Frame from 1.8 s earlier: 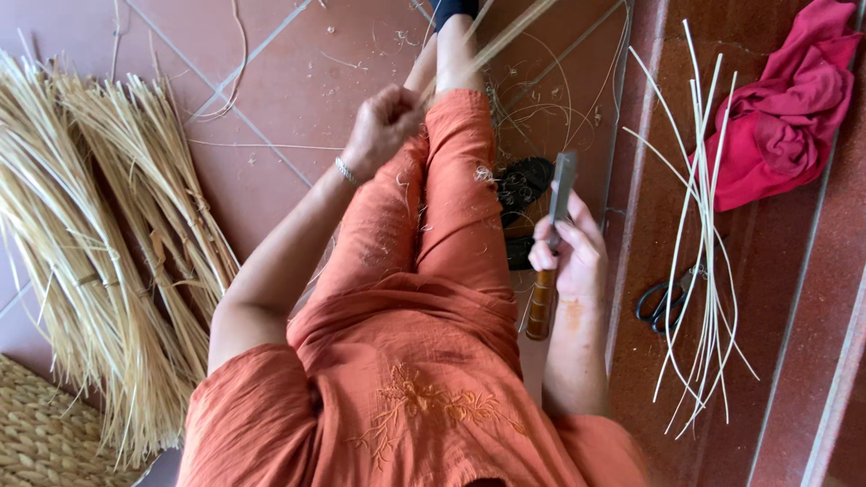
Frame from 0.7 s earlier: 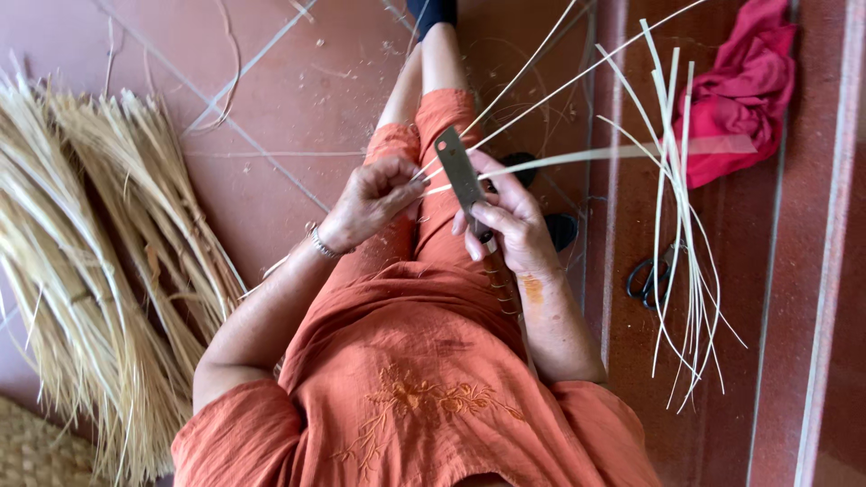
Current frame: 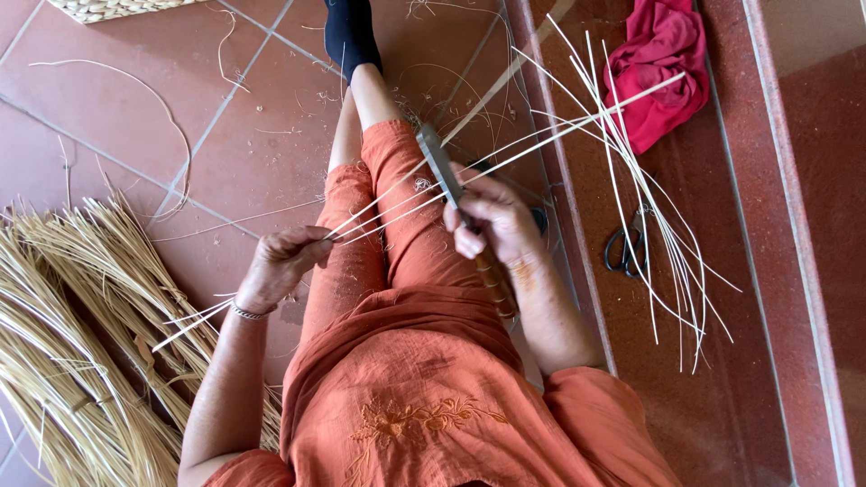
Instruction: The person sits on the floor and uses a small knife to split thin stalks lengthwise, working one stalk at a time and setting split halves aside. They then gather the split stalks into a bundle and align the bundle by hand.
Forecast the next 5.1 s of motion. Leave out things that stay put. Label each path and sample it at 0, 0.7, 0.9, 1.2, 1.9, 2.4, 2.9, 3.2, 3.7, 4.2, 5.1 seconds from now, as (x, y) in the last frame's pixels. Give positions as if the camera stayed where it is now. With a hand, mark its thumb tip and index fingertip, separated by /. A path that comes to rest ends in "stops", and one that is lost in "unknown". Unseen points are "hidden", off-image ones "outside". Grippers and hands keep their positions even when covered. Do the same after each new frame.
small knife with wooden handle: (465, 219) (611, 174) (597, 151) (589, 135) (606, 128) (487, 206) (479, 181) (516, 153) (427, 215) (441, 206) (483, 170)
few long thin pale stalks: (440, 189) (405, 199) (396, 212) (391, 219) (373, 217) (366, 153) (451, 143) (457, 133) (419, 119) (433, 113) (453, 117)
left hand: (326, 247)/(335, 236) (293, 252)/(299, 239) (289, 257)/(295, 245) (285, 260)/(290, 246) (274, 260)/(279, 245) (323, 220)/(330, 199) (346, 209)/(351, 227) (317, 240)/(327, 239) (358, 213)/(363, 214) (355, 209)/(362, 216) (362, 207)/(369, 210)
right hand: (469, 200)/(450, 167) (629, 153)/(636, 99) (609, 125)/(610, 72) (597, 106)/(595, 54) (617, 100)/(627, 44) (486, 187)/(462, 154) (482, 160)/(461, 131) (525, 133)/(501, 90) (421, 195)/(402, 161) (433, 187)/(411, 149) (484, 147)/(476, 112)

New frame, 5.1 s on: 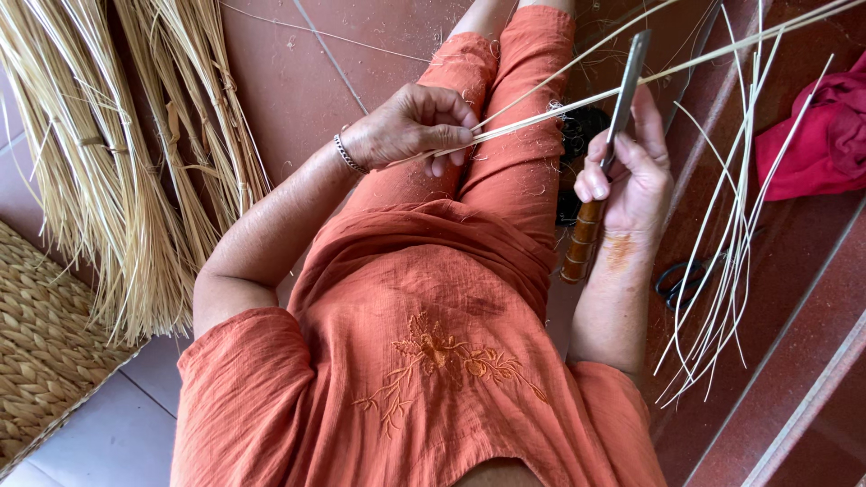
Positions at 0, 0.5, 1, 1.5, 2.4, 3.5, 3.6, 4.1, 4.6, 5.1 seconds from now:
small knife with wooden handle: (606, 160) (536, 175) (540, 167) (506, 177) (686, 165) (496, 201) (525, 200) (619, 346) (612, 432) (627, 419)
few long thin pale stalks: (622, 88) (625, 68) (630, 89) (634, 81) (585, 95) (560, 98) (556, 99) (580, 57) (607, 36) (593, 28)
left hand: (468, 134)/(471, 139) (476, 123)/(477, 126) (419, 93)/(456, 101) (456, 117)/(454, 120) (305, 128)/(307, 130) (445, 165)/(449, 167) (436, 164)/(439, 169) (492, 156)/(500, 157) (514, 115)/(528, 125) (530, 108)/(554, 112)
right hand: (626, 138)/(643, 91) (543, 157)/(536, 106) (550, 146)/(538, 112) (509, 156)/(496, 112) (735, 123)/(730, 81) (505, 180)/(478, 150) (545, 181)/(528, 141) (624, 346)/(627, 341) (616, 416)/(623, 412) (625, 268)/(613, 259)

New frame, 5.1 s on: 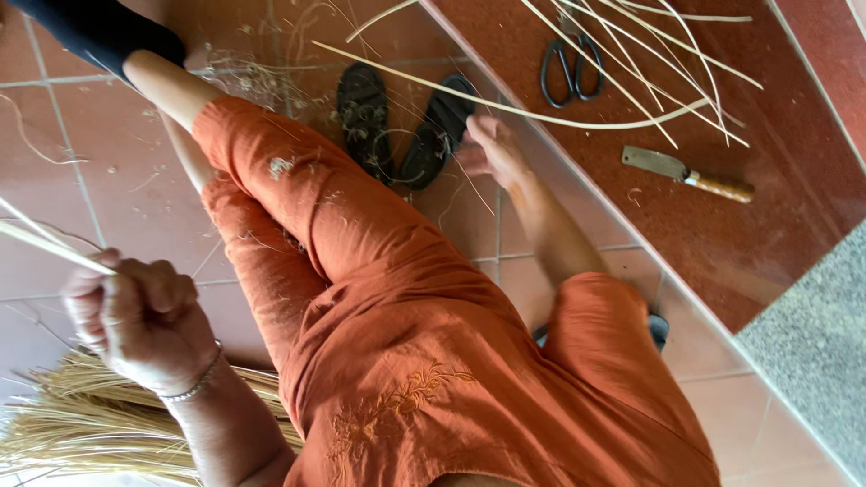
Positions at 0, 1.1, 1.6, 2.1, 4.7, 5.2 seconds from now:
few long thin pale stalks: (41, 237) outside outside outside hidden hidden
bundle of split pale stalks: (636, 41) outside outside outside hidden outside
left hand: (116, 279)/(115, 270) (176, 234)/(169, 214) (170, 215)/(158, 197) (160, 135)/(152, 111) (344, 192)/(305, 142) (255, 207)/(207, 197)
right hand: (471, 114)/(467, 114) outside outside outside unknown

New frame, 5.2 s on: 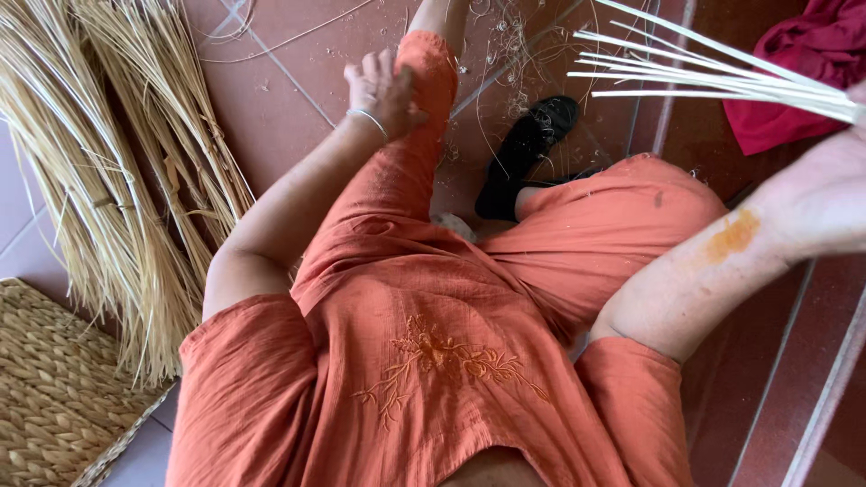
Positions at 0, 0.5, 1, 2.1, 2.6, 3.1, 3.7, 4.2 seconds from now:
bundle of split pale stalks: (771, 88) (704, 6) outside outside outside outside outside outside
left hand: (421, 110)/(405, 65) (489, 56)/(479, 13) (475, 23)/(462, 2) (412, 27)/(401, 24) (407, 36)/(398, 40) (411, 29)/(401, 11) outside outside
right hand: outside/(859, 118) outside outside outside outside outside outside outside

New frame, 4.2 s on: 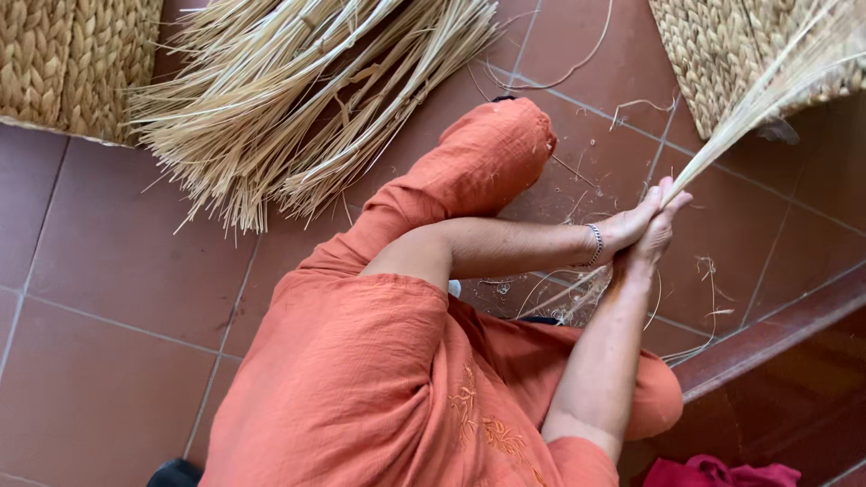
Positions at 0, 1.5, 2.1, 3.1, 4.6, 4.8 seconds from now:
bundle of split pale stalks: (724, 135) (600, 166) (601, 177) (591, 154) (607, 52) (618, 43)
left hand: (612, 109)/(611, 147) (617, 155)/(628, 165) (629, 184)/(654, 184) (612, 199)/(638, 215) (654, 125)/(667, 138) (651, 126)/(662, 146)
right hand: (693, 195)/(664, 171) (588, 251)/(595, 240) (588, 235)/(636, 214) (608, 217)/(634, 188) (703, 253)/(657, 212) (696, 235)/(664, 209)

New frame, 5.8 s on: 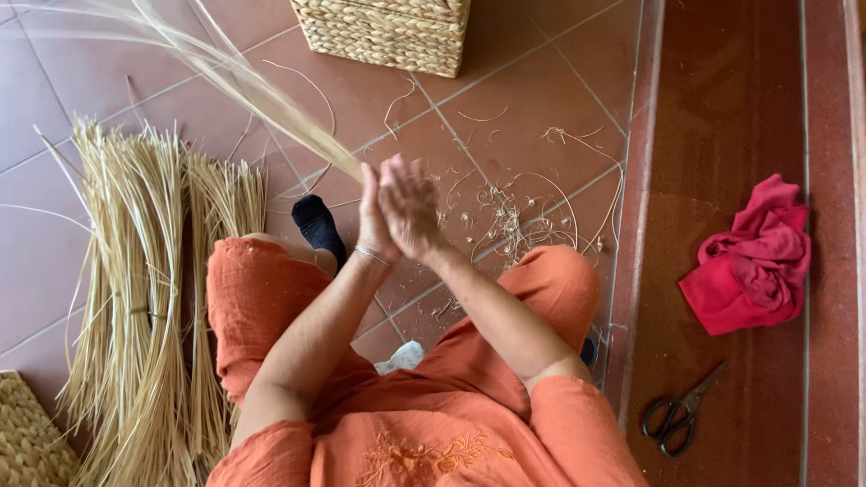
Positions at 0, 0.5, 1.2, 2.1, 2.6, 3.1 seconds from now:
bundle of split pale stalks: (277, 111) (290, 133) (327, 133) (169, 235) (164, 246) (163, 250)
black sandal: hidden hidden hidden (527, 318) (525, 309) (603, 252)
left hand: (375, 176)/(408, 155) (378, 184)/(415, 177) (400, 191)/(423, 188) (121, 163)/(122, 181) (117, 179)/(97, 214) (121, 186)/(99, 219)
right hand: (378, 192)/(390, 152) (392, 203)/(391, 168) (415, 181)/(432, 152) (541, 326)/(554, 325) (538, 291)/(549, 273) (594, 260)/(594, 259)

